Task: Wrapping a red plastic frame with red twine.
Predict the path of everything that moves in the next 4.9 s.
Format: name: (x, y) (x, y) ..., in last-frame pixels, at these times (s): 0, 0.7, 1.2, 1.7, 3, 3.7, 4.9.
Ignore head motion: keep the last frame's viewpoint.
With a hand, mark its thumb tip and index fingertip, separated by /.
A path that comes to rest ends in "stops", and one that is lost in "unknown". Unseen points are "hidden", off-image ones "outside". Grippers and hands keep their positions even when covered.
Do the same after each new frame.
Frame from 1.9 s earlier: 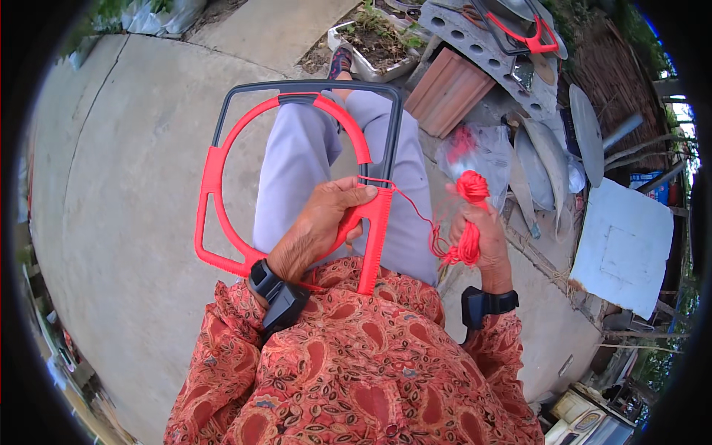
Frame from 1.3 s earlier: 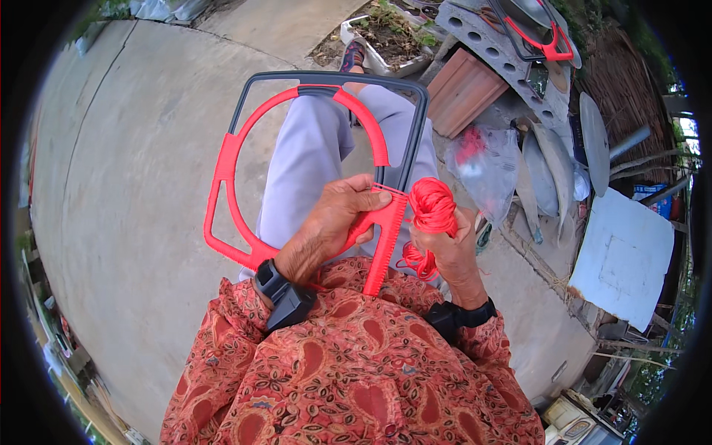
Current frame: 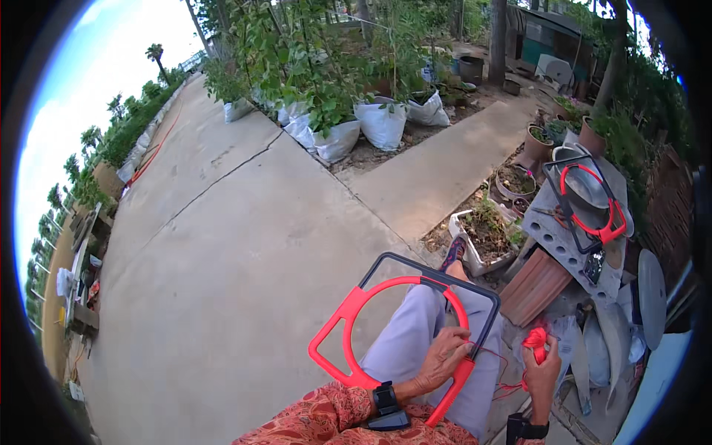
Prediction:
red and black plastic frame: (405, 337) (405, 332) (402, 332) (401, 330) (413, 338) (422, 336) (419, 340)
bundle of red twine: (536, 347) (445, 337) (448, 333) (472, 331) (501, 393) (505, 385) (500, 397)
left hand: (473, 352)/(472, 351) (441, 333)/(448, 333) (445, 335)/(453, 338) (436, 329)/(444, 329) (450, 340)/(458, 340) (465, 359)/(471, 369) (470, 365)/(472, 375)
right hand: (522, 353)/(531, 345) (456, 346)/(451, 343) (459, 347)/(465, 339) (488, 328)/(485, 324) (492, 382)/(490, 386) (518, 365)/(510, 384) (507, 380)/(502, 396)

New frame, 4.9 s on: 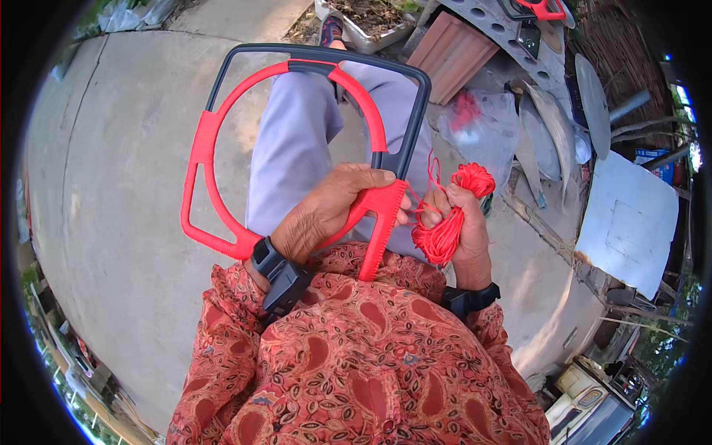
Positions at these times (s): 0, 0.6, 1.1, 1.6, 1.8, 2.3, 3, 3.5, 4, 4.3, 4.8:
bundle of red twine: (454, 214) (461, 209) (496, 165) (370, 116) (347, 140) (365, 137) (546, 187) (540, 243) (443, 204) (436, 222) (441, 236)
left hand: (393, 174)/(402, 188) (403, 181)/(401, 189) (376, 163)/(387, 181) (364, 155)/(367, 145) (361, 156)/(366, 148) (371, 169)/(387, 176) (381, 166)/(396, 179) (377, 163)/(392, 175) (389, 180)/(400, 176) (389, 191)/(394, 170) (394, 177)/(400, 184)
right hand: (456, 187)/(455, 211) (468, 182)/(457, 191) (498, 166)/(498, 147) (359, 148)/(345, 140) (362, 141)/(356, 133) (394, 179)/(387, 164) (588, 186)/(570, 169) (534, 237)/(536, 232) (436, 185)/(434, 194) (425, 208)/(434, 218) (433, 224)/(432, 230)

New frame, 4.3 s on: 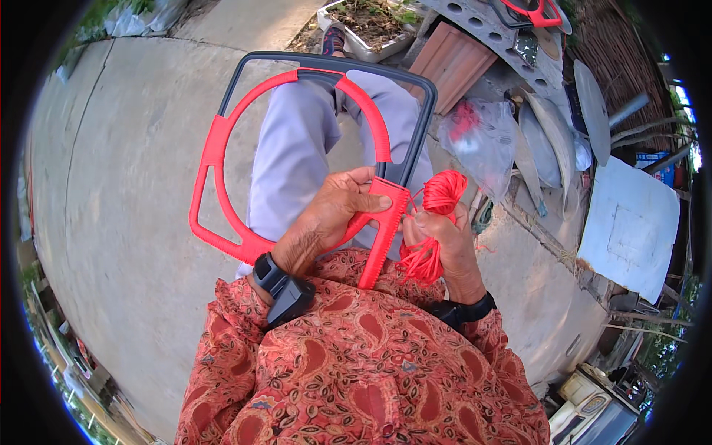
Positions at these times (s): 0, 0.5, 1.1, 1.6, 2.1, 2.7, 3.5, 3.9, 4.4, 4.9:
bundle of red twine: (433, 226) (439, 240) (488, 190) (479, 193) (391, 173) (361, 149) (546, 219) (523, 222) (447, 199) (449, 211)
left hand: (387, 197)/(392, 177) (392, 183)/(398, 190) (404, 186)/(405, 154) (369, 153)/(372, 155) (356, 150)/(360, 152) (352, 150)/(358, 154) (362, 150)/(369, 156) (378, 172)/(383, 173) (382, 165)/(393, 173) (384, 169)/(398, 171)
right hand: (422, 212)/(431, 222) (430, 228)/(430, 234) (466, 189)/(473, 187) (476, 184)/(488, 160) (387, 172)/(390, 148) (383, 167)/(389, 148) (574, 191)/(562, 197) (515, 206)/(515, 206) (428, 180)/(433, 191) (431, 191)/(435, 202)

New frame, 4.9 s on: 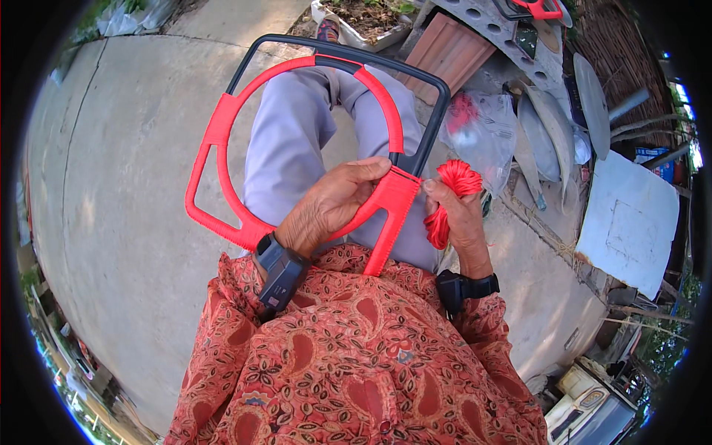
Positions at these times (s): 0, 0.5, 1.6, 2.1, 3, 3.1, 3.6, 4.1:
bundle of red twine: (449, 201) (449, 206) (447, 231) (446, 234) (500, 161) (460, 142) (368, 128) (373, 136)
left hand: (384, 159)/(398, 162) (385, 155)/(398, 162) (393, 177)/(412, 182) (421, 195)/(416, 198) (390, 152)/(405, 172) (387, 152)/(400, 167) (374, 146)/(376, 135) (368, 150)/(383, 156)
right hand: (431, 182)/(435, 193) (431, 185)/(435, 195) (432, 215)/(437, 228) (428, 218)/(432, 231) (492, 162)/(492, 134) (455, 152)/(460, 118) (380, 139)/(373, 128) (415, 158)/(410, 149)

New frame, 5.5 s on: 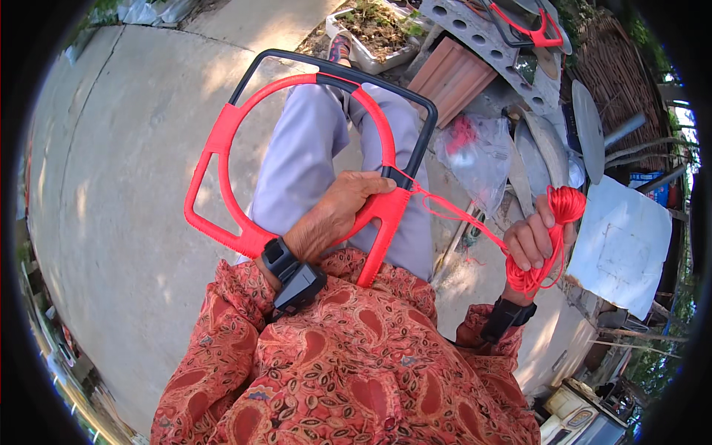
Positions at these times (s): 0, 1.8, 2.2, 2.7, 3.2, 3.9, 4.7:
red and black plastic frame: (309, 165) (310, 164) (304, 163) (307, 161) (314, 162) (312, 165) (288, 167)
bundle of red twine: (545, 237) (437, 211) (503, 206) (428, 218) (419, 225) (416, 227) (515, 219)
right hand: (571, 221)/(553, 226) (426, 195)/(428, 198) (491, 196)/(490, 192) (414, 202)/(411, 205) (405, 219)/(404, 215) (403, 218)/(403, 219) (537, 199)/(525, 199)

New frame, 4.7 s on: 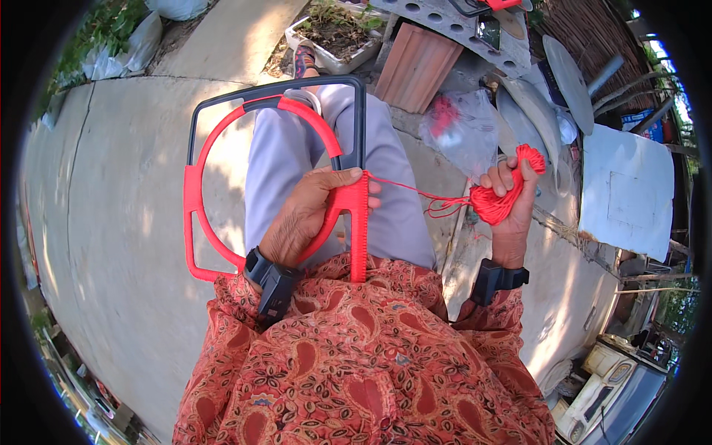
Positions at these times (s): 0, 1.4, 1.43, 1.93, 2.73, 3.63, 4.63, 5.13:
red and black plastic frame: (273, 184) (143, 195) (137, 206) (133, 231) (179, 196) (262, 202) (280, 195) (285, 186)
bundle of red twine: (506, 187) (248, 316) (243, 322) (235, 336) (358, 241) (386, 252) (415, 202) (439, 194)
left hand: (361, 173)/(367, 181) (104, 226)/(139, 179) (100, 237)/(127, 185) (120, 268)/(128, 247) (181, 170)/(210, 149) (310, 160)/(333, 170) (363, 181)/(371, 185) (372, 169)/(376, 172)
right hand: (524, 162)/(512, 164) (259, 343)/(248, 308) (256, 348)/(244, 311) (245, 350)/(236, 316) (323, 284)/(317, 270) (363, 261)/(364, 259) (391, 195)/(397, 204) (426, 177)/(422, 173)

